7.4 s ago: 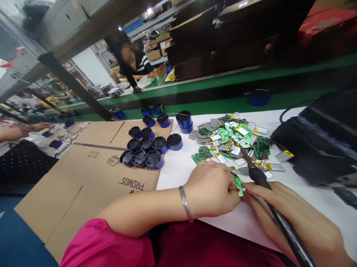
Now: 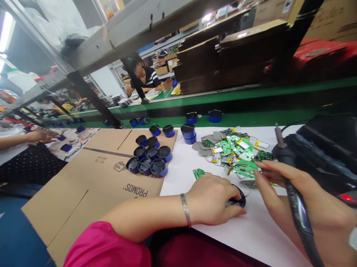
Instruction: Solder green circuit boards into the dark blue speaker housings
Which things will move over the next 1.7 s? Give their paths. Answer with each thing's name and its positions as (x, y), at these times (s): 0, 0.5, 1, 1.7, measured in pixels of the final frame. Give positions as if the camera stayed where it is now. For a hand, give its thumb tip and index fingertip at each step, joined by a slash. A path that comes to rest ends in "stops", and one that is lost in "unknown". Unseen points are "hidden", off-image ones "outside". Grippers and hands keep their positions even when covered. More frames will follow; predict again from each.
black soldering iron: (289, 174) (277, 201) (279, 198) (283, 193)
green circuit board: (247, 170) (238, 191) (244, 199) (245, 203)
dark blue speaker housing: (237, 198) (235, 200) (236, 205) (239, 206)
left hand: (249, 214)/(239, 202) (240, 203)/(239, 203) (245, 196)/(247, 197) (250, 197)/(250, 199)
right hand: (259, 173)/(267, 162) (249, 200)/(254, 185) unknown

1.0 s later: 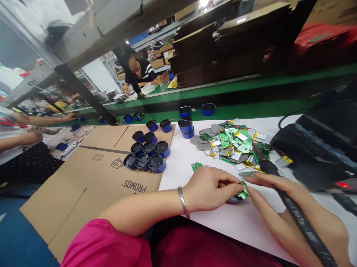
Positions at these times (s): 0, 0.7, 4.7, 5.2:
black soldering iron: (278, 188) (282, 183) hidden (275, 197)
left hand: (244, 187)/(245, 188) (248, 188)/(248, 190) (238, 195)/(236, 201) (239, 195)/(239, 201)

